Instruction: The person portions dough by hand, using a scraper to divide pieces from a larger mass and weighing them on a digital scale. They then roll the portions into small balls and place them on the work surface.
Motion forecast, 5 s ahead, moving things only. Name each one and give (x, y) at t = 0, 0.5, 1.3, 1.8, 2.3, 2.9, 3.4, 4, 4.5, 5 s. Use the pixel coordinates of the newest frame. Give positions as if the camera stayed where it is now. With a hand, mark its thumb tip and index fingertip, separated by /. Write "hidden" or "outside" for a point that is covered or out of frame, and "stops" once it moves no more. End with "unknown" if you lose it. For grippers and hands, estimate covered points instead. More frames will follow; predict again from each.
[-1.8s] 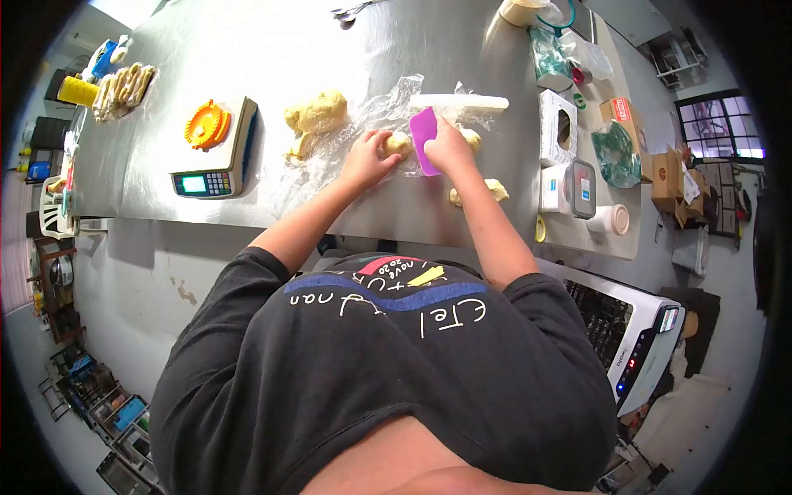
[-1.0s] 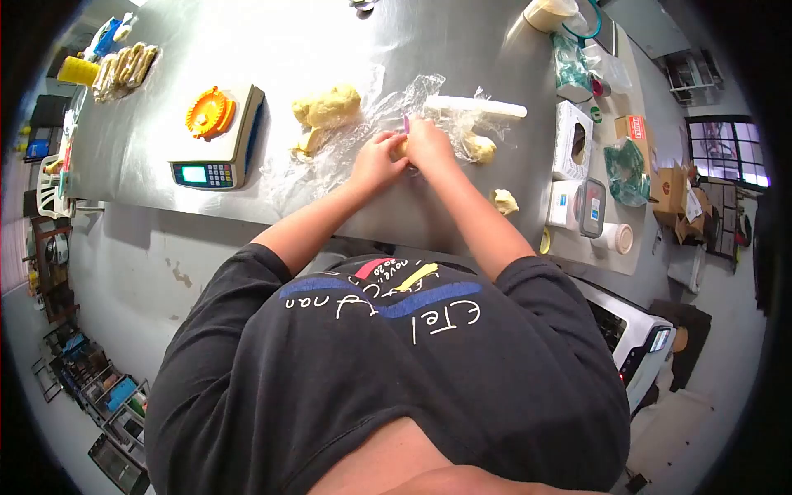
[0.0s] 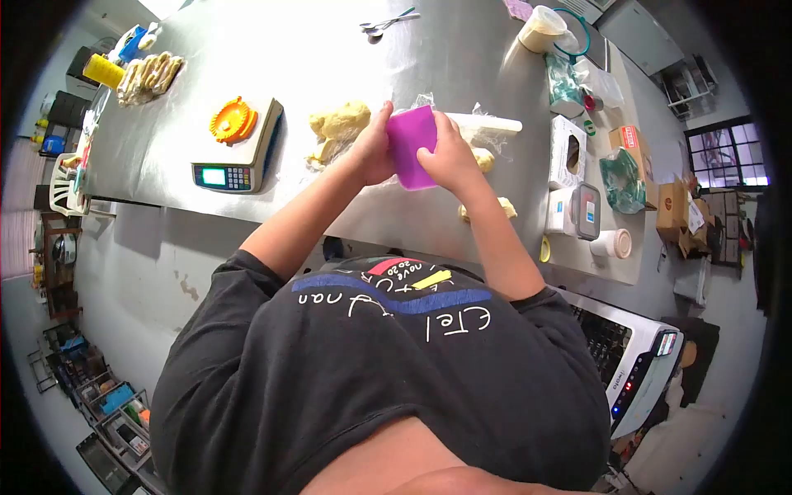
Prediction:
purple plastic dough scraper: (413, 146) (380, 160) (284, 132) (249, 138) (263, 127) (261, 120) (250, 143) (246, 159) (248, 153) (244, 144)
small portion of pale dough: hidden hidden (245, 135) (233, 120) (255, 108) (255, 119) (239, 120) (226, 121) stops
left hand: (388, 103)/(425, 121) (350, 128)/(373, 141) (230, 119)/(248, 124) (228, 121)/(240, 107) (257, 122)/(263, 93) (254, 128)/(265, 102) (224, 119)/(227, 104) (235, 158)/(248, 151) (242, 151)/(252, 136) (243, 144)/(251, 132)
right hand: (427, 148)/(435, 115) (392, 160)/(390, 111) (289, 137)/(299, 100) (251, 151)/(254, 123) (264, 144)/(266, 104) (265, 134)/(262, 103) (254, 152)/(252, 130) (247, 170)/(248, 151) (248, 166)/(249, 145) (247, 158)/(244, 132)

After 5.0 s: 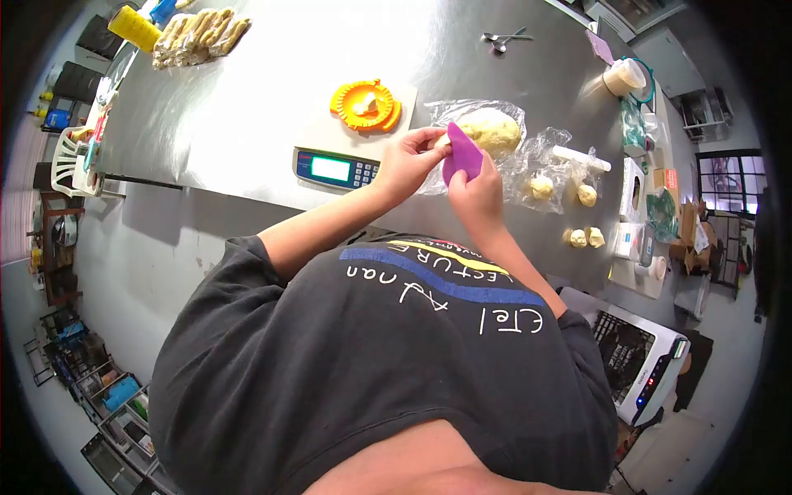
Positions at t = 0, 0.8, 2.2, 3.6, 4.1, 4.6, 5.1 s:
purple plastic dough scraper: (462, 155) (447, 150) (522, 165) (493, 221) (491, 220) (491, 222) (477, 209)
left hand: (448, 151)/(449, 137) (342, 92)/(349, 86) (459, 168)/(465, 152) (456, 183)/(447, 168) (450, 171)/(444, 167) (431, 164)/(431, 161) (457, 207)/(453, 204)
right hand: (465, 172)/(463, 141) (453, 166)/(452, 143) (533, 171)/(523, 153) (500, 219)/(488, 218) (499, 218)/(478, 209) (500, 222)/(487, 220) (492, 206)/(475, 201)

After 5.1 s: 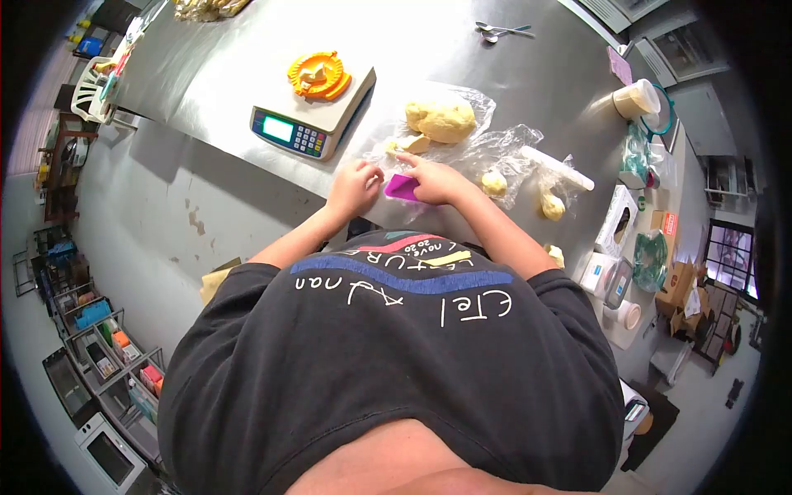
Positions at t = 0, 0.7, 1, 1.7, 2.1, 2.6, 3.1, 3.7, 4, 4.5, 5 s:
purple plastic dough scraper: (403, 189) (417, 215) (417, 214) (414, 212) (416, 214) (416, 215) (412, 213) (420, 131) (414, 132) (405, 126) (419, 141)
left hand: (381, 183)/(378, 179) (395, 153)/(392, 141) (375, 131)/(377, 130) (388, 147)/(382, 165) (396, 158)/(410, 165) (406, 174)/(409, 179) (383, 138)/(383, 144) (347, 91)/(348, 70) (407, 154)/(405, 140) (411, 150)/(402, 138) (386, 152)/(387, 141)
right hand: (419, 189)/(405, 181) (424, 214)/(388, 196) (428, 215)/(390, 197) (425, 212)/(390, 196) (423, 212)/(407, 210) (425, 215)/(398, 204) (424, 215)/(391, 199) (428, 134)/(427, 119) (418, 136)/(420, 124) (409, 134)/(412, 129) (424, 140)/(427, 130)

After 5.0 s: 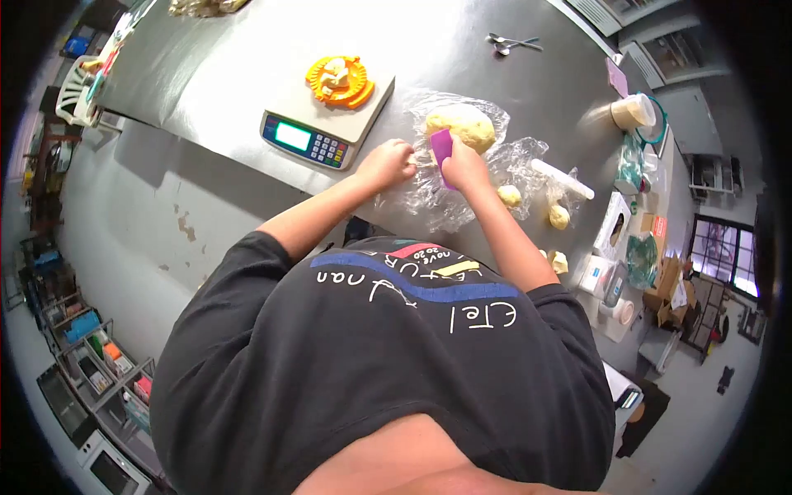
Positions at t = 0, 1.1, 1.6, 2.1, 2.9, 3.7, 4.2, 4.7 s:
purple plastic dough scraper: (443, 155) (466, 158) (460, 157) (455, 158) (462, 147) (458, 150) (449, 152) (441, 153)
left hand: (410, 165)/(411, 153) (435, 134)/(439, 133) (440, 140)/(444, 129) (439, 139)/(442, 131) (450, 145)/(454, 144) (325, 53)/(321, 43) (300, 62)/(297, 63) (288, 71)/(288, 72)
right hand: (450, 155)/(451, 144) (474, 173)/(485, 148) (465, 172)/(480, 144) (465, 173)/(471, 145) (460, 160)/(459, 131) (462, 163)/(462, 141) (452, 160)/(452, 139) (442, 160)/(441, 139)

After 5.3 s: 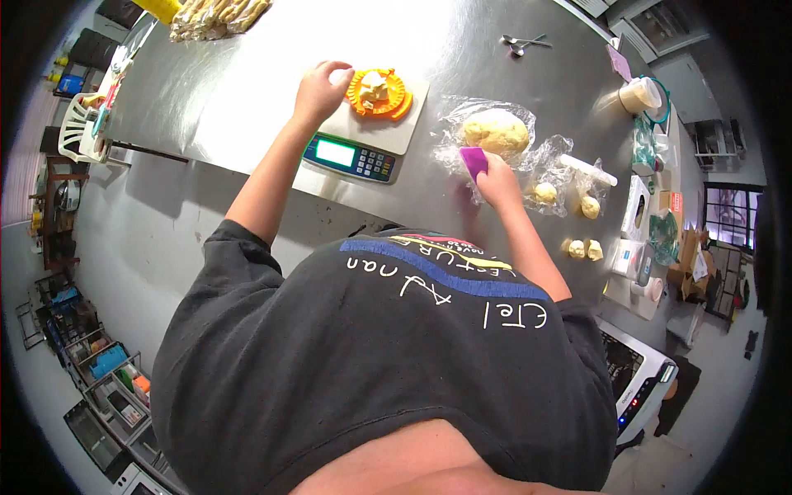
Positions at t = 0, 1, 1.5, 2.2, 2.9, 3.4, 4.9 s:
purple plastic dough scraper: (475, 163) (482, 164) (481, 164) (481, 164) (481, 164) (481, 164) (492, 146)
small portion of pale dough: (374, 87) (390, 93) (385, 79) (516, 168) (562, 242) hidden (612, 242)
left hand: (353, 74)/(344, 68) (394, 95)/(384, 90) (377, 48)/(392, 59) (530, 125)/(552, 156) (581, 223)/(588, 244) (626, 239)/(631, 253) (511, 151)/(508, 142)
right hand: (486, 171)/(481, 150) (507, 169)/(514, 146) (497, 157)/(499, 134) (503, 186)/(542, 149) (582, 253)/(584, 258) (614, 296)/(637, 245) (593, 215)/(606, 193)

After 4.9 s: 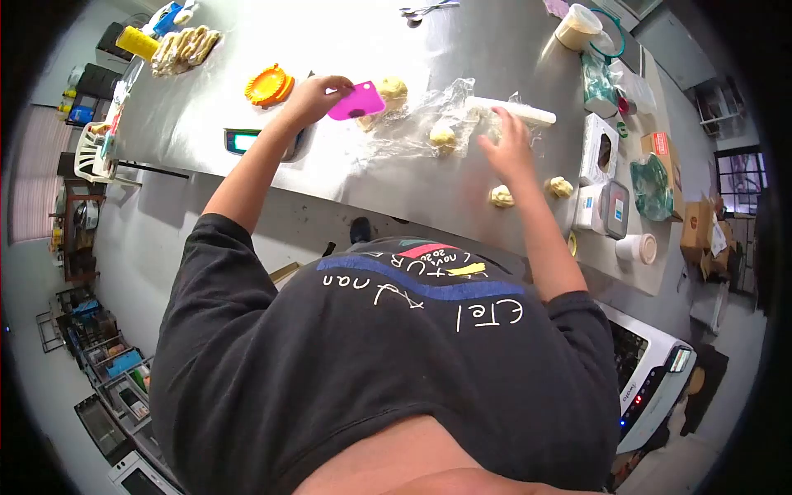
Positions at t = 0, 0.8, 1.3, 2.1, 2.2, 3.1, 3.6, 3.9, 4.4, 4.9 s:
purple plastic dough scraper: (355, 101) (393, 125) (478, 152) (511, 119) (509, 128) (462, 149) (453, 144) (447, 142) (477, 153) (457, 141)
left hand: (347, 95)/(350, 90) (354, 103)/(389, 104) (343, 101)/(354, 123) (462, 152)/(479, 144) (462, 192)/(485, 187) (437, 150)/(445, 132) (437, 151)/(439, 133) (434, 150)/(437, 132) (434, 152)/(427, 139) (433, 89)/(476, 118)
right hand: (482, 139)/(496, 110) (413, 140)/(414, 108) (476, 164)/(481, 151) (507, 123)/(513, 110) (506, 129)/(515, 117) (461, 141)/(473, 136) (448, 139)/(460, 135) (444, 141)/(458, 135) (483, 155)/(490, 145) (472, 147)/(486, 117)

